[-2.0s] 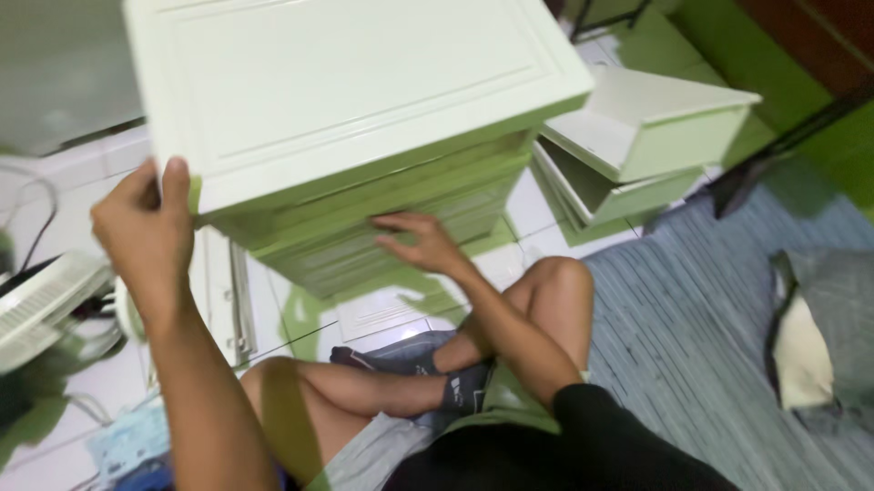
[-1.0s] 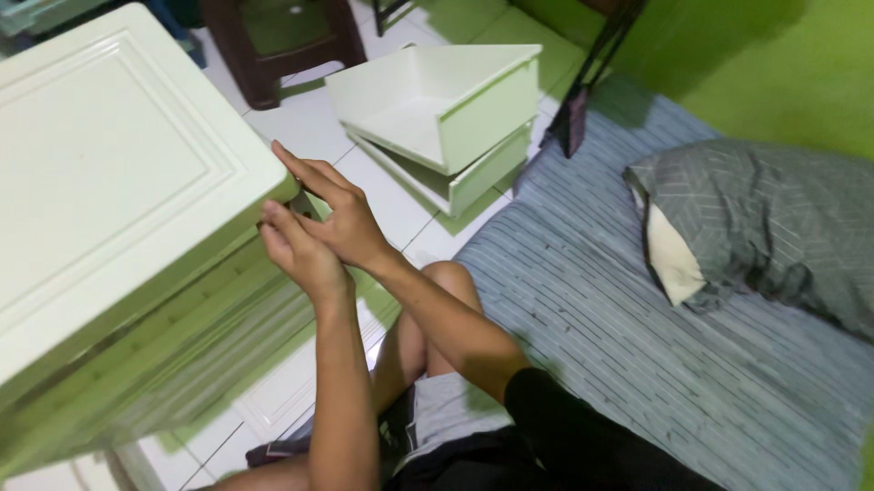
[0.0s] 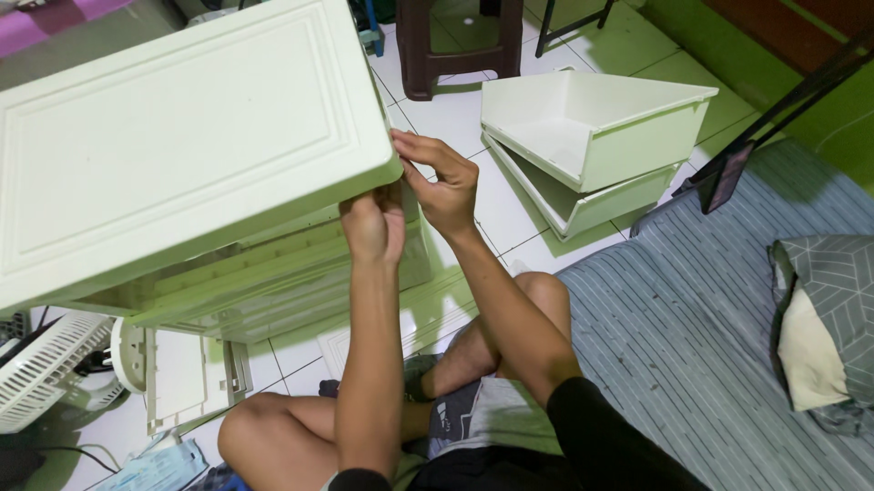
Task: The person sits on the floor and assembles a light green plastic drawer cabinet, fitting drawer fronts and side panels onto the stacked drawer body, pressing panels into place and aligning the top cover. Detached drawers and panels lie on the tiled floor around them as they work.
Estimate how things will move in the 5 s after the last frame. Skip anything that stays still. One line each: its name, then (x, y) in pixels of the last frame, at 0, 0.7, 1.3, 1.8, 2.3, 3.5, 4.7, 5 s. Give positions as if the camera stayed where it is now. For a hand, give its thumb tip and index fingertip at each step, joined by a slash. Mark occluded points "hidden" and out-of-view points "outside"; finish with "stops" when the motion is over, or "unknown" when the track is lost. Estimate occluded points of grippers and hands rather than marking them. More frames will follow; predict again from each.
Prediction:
left hand: (367, 171)/(371, 155) (339, 159)/(353, 140) (345, 157)/(350, 148) (349, 156)/(354, 144) (351, 156)/(360, 145) (367, 162)/(373, 153) (373, 149)/(375, 146) (380, 143)/(378, 144)
right hand: (399, 162)/(397, 144) (369, 160)/(369, 132) (401, 137)/(387, 111) (367, 197)/(388, 140) (362, 189)/(386, 144) (391, 172)/(396, 144) (394, 142)/(389, 122) (395, 125)/(391, 127)

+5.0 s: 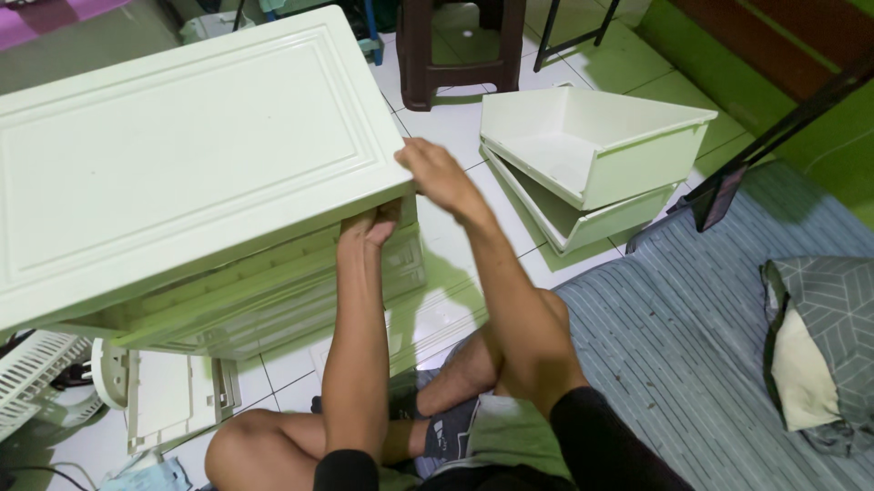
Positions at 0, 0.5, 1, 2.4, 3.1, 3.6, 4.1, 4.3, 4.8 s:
light green plastic drawer cabinet: (212, 191) (211, 203) (252, 166) (260, 169) (273, 150) (247, 156) stops
long embossed plastic panel: (410, 331) (410, 331) (410, 331) (410, 331) (397, 336) (282, 261) (258, 246) (257, 244) (282, 249)
left hand: (380, 160)/(379, 160) (384, 160)/(389, 153) (225, 292)/(230, 294) (288, 249)/(218, 240) (232, 269)/(160, 241) (221, 284)/(188, 269) (214, 271)/(161, 266) (211, 266)/(159, 258) (234, 301)/(203, 289)
right hand: (399, 145)/(393, 145) (400, 118)/(403, 139) (405, 49)/(417, 39) (381, 293)/(384, 261) (407, 325)/(400, 301) (358, 214)/(330, 190) (354, 182)/(349, 162) (353, 185)/(339, 167) (376, 208)/(360, 197)

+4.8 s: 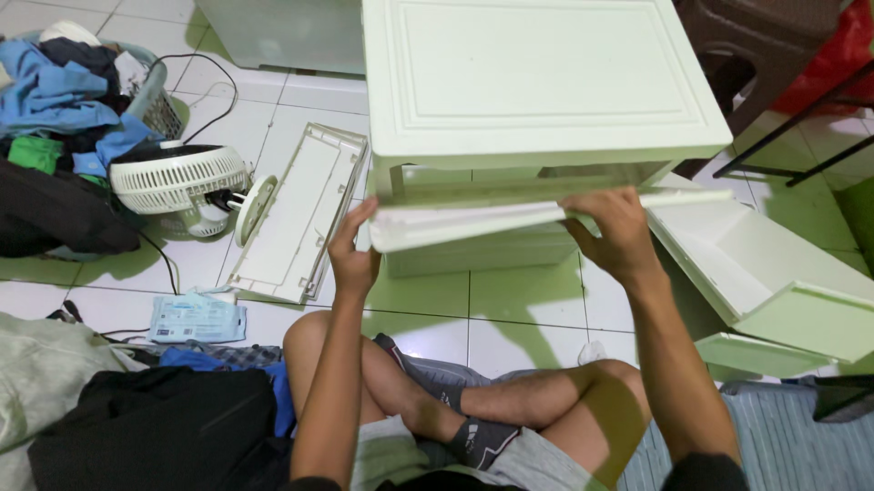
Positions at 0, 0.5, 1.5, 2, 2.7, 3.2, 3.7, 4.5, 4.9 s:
long embossed plastic panel: (546, 218) (535, 254) (526, 209) (532, 197) (538, 198) (535, 192) (533, 181) stops
left hand: (388, 225)/(375, 202) (346, 256)/(381, 225) (364, 202)/(379, 209) (365, 202)/(374, 203) (375, 217)/(375, 205) (383, 219)/(375, 204) (385, 162)/(375, 154) (392, 168)/(395, 150) (389, 164)/(395, 164)
right hand: (561, 222)/(565, 206) (574, 254)/(581, 260) (553, 200)/(557, 188) (554, 185)/(558, 168) (556, 186)/(560, 173) (552, 181)/(556, 167) (550, 165)/(562, 161) (435, 183)/(443, 120) (431, 176)/(426, 145)

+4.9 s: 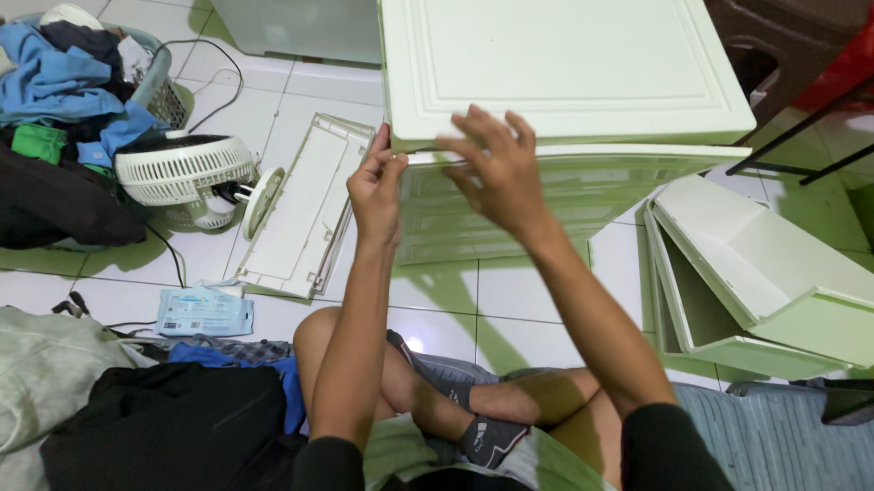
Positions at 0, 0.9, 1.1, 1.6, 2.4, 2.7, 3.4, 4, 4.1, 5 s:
light green plastic drawer cabinet: (546, 112) (546, 112) (546, 112) (527, 112) (523, 106) (539, 103) (519, 111) (490, 124) (500, 125) (496, 112)
long embossed plastic panel: (563, 183) (566, 181) (565, 176) (577, 160) (612, 164) (608, 144) (493, 162) (430, 182) stops
left hand: (401, 158)/(408, 158) (400, 162)/(396, 163) (410, 161)/(405, 164) (440, 201)/(391, 129) (462, 190)/(421, 119) (506, 185)/(503, 114) (384, 164)/(395, 107) (526, 239)/(548, 206) (555, 226)/(568, 204) (595, 190)/(606, 155)
right hand: (446, 172)/(442, 140) (417, 164)/(439, 163) (430, 166)/(448, 161) (458, 190)/(472, 149) (479, 191)/(510, 178) (499, 183)/(499, 171) (636, 163)/(669, 101) (579, 225)/(631, 194) (588, 220)/(636, 188) (613, 199)/(619, 182)

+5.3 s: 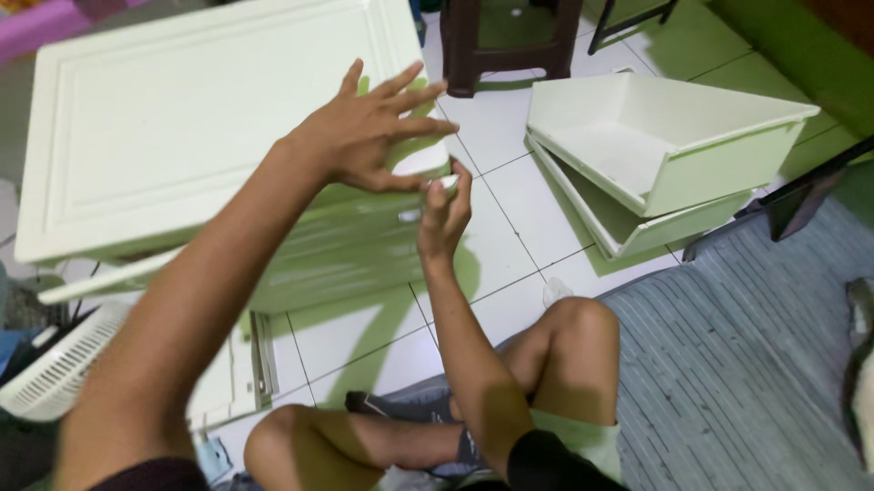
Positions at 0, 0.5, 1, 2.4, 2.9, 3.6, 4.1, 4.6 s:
light green plastic drawer cabinet: (246, 164) (258, 139) (263, 143) (267, 148) (279, 145) (265, 144) (258, 149) (258, 149)
long embossed plastic panel: (266, 252) (269, 249) (274, 241) (260, 248) (271, 236) (257, 241) (244, 236) (249, 240)
left hand: (425, 189)/(446, 129) (417, 190)/(428, 143) (413, 212)/(435, 174) (399, 197)/(414, 154) (398, 182)/(409, 136) (394, 174)/(408, 130) (374, 201)/(374, 161) (317, 243)/(321, 218)
right hand: (439, 182)/(445, 159) (428, 207)/(445, 165) (421, 206)/(442, 161) (418, 197)/(435, 158) (410, 191)/(425, 143) (395, 204)/(427, 152) (395, 205)/(420, 179) (399, 223)/(420, 199)

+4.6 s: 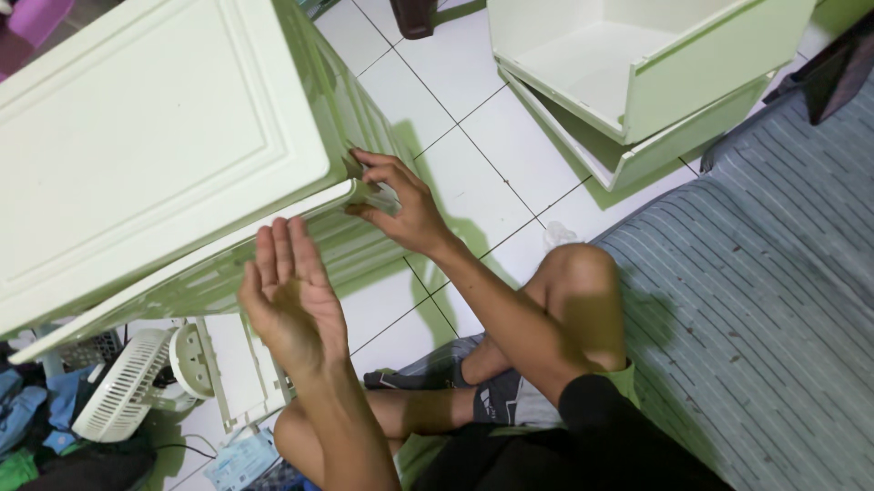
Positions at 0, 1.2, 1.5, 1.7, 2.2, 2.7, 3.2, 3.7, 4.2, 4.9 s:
light green plastic drawer cabinet: (184, 170) (184, 170) (175, 179) (173, 179) (160, 188) (151, 198) (151, 203) (140, 201) (153, 193) (239, 166)
long embossed plastic panel: (198, 270) (321, 282) (389, 310) (397, 316) (396, 337) stops
left hand: (249, 266)/(259, 232) (264, 260)/(293, 232) (282, 181)/(319, 154) (266, 187)/(289, 150) (368, 150)/(375, 143) (374, 189)/(388, 153) (388, 183)/(391, 181) (356, 190)/(361, 190) (370, 152)/(370, 142) (355, 216)/(329, 180)
right hand: (351, 212)/(365, 182) (463, 234)/(476, 216) (444, 224)/(457, 225) (442, 229)/(461, 232) (381, 198)/(404, 108) (372, 199)/(338, 123) (348, 211)/(333, 135) (312, 214)/(290, 137) (344, 167)/(306, 81) (456, 236)/(467, 235)

